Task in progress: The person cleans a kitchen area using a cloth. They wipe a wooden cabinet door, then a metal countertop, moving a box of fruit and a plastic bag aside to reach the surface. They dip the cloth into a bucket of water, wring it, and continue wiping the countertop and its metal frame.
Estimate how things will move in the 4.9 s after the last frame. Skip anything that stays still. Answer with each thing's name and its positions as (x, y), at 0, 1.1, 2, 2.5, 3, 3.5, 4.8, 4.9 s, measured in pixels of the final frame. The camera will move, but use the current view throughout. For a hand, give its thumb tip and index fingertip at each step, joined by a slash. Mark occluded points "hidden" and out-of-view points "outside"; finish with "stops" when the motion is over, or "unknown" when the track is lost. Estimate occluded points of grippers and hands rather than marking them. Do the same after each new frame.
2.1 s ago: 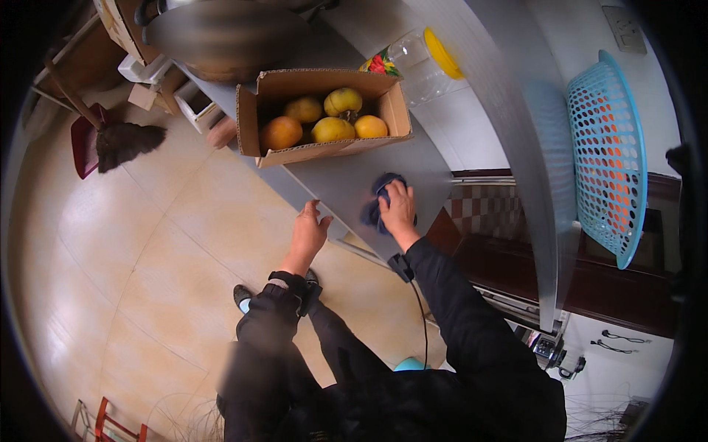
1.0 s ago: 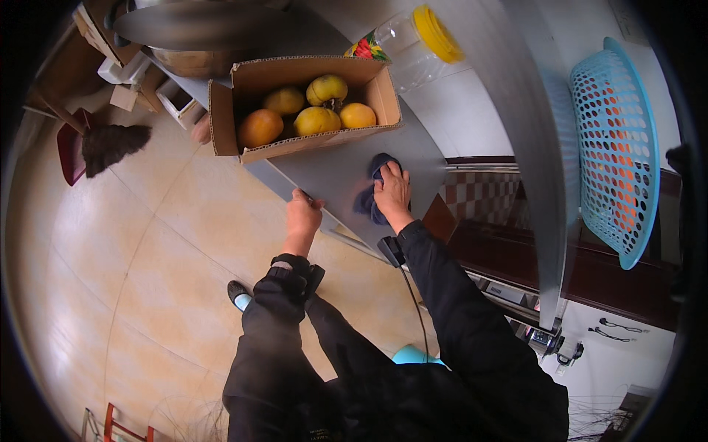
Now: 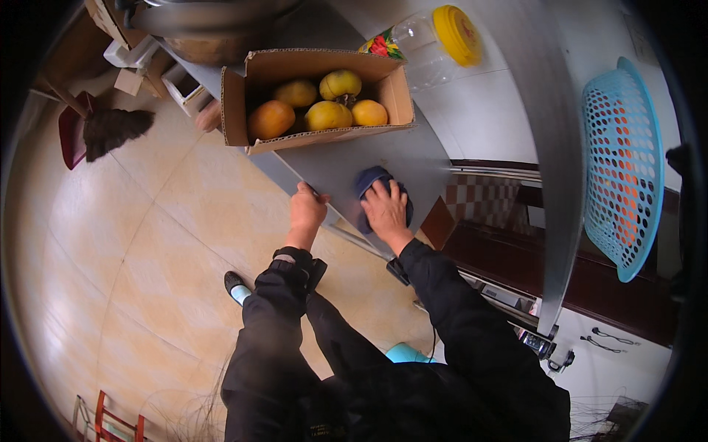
dark blue cloth: (381, 193) (374, 163) (374, 204) (314, 310) (320, 339) (330, 272) (336, 131) (332, 131)
left hand: (324, 194)/(309, 190) (333, 195)/(315, 188) (329, 201)/(309, 195) (314, 319)/(294, 281) (319, 345)/(315, 310) (329, 259)/(333, 233) (332, 140)/(349, 125) (326, 140)/(345, 125)
right hand: (364, 204)/(369, 193) (361, 167)/(361, 163) (363, 202)/(366, 195) (317, 293)/(303, 283) (349, 329)/(349, 336) (360, 291)/(361, 276) (426, 274)/(447, 274) (427, 272)/(447, 274)

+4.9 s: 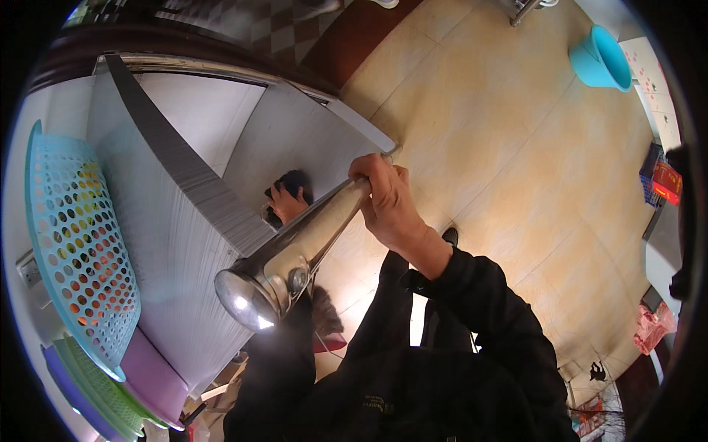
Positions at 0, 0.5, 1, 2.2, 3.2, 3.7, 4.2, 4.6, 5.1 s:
dark blue cloth: (290, 193) (290, 191) (291, 190) (297, 196) (315, 226) (317, 227) (281, 178) (257, 164) (312, 214)
left hand: (299, 194)/(282, 184) (295, 193)/(284, 186) (299, 197)/(287, 187) (307, 207)/(293, 195) (305, 203)/(288, 191) (310, 202)/(295, 189) (281, 180)/(266, 185) (255, 154)/(239, 155) (307, 196)/(291, 183)

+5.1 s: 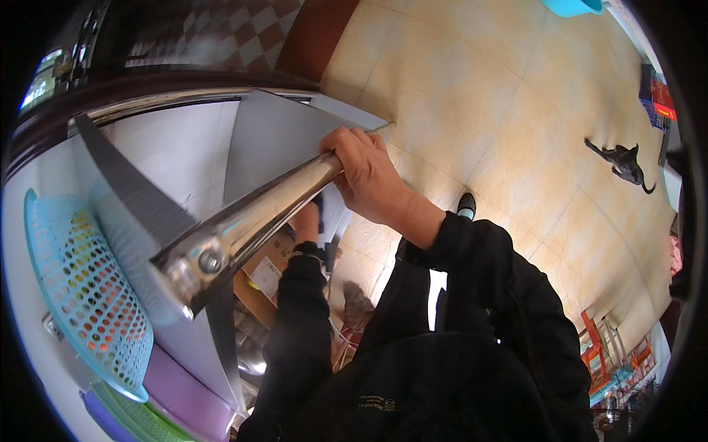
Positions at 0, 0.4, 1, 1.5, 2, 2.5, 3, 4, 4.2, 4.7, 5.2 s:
dark blue cloth: (316, 210) (320, 211) (291, 187) (313, 191) (322, 165) (314, 168) (325, 183) (287, 133) (288, 132) (348, 134) hidden
left hand: (308, 193)/(289, 185) (313, 197)/(292, 186) (295, 193)/(285, 186) (316, 202)/(298, 193) (330, 169)/(297, 150) (394, 182)/(346, 168) (397, 166)/(378, 162) (422, 183)/(408, 192) (416, 168)/(399, 179) (369, 139)/(348, 175) (361, 154)/(372, 160)
right hand: (331, 173)/(323, 152) (335, 172)/(324, 152) (334, 173)/(326, 156) (348, 170)/(327, 155) (392, 158)/(380, 137) (408, 97)/(396, 85) (351, 186)/(317, 196) (294, 124)/(283, 126) (319, 120)/(286, 124) (353, 117)/(338, 127) (330, 140)/(313, 155)

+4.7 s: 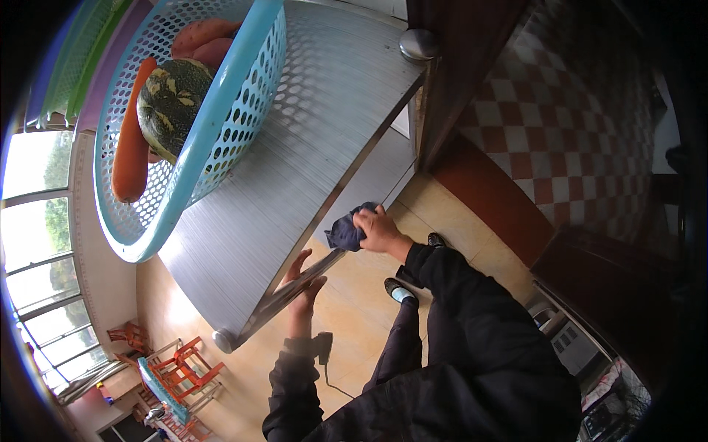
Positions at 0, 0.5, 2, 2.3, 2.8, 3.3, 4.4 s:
left hand: (327, 277)/(307, 252) (315, 275)/(311, 282) stops
right hand: (364, 235)/(358, 222) (353, 205)/(344, 185) (328, 176)/(322, 169) (327, 168)/(323, 160) (339, 185)/(328, 179) (335, 183)/(328, 176) (315, 178)/(314, 168)

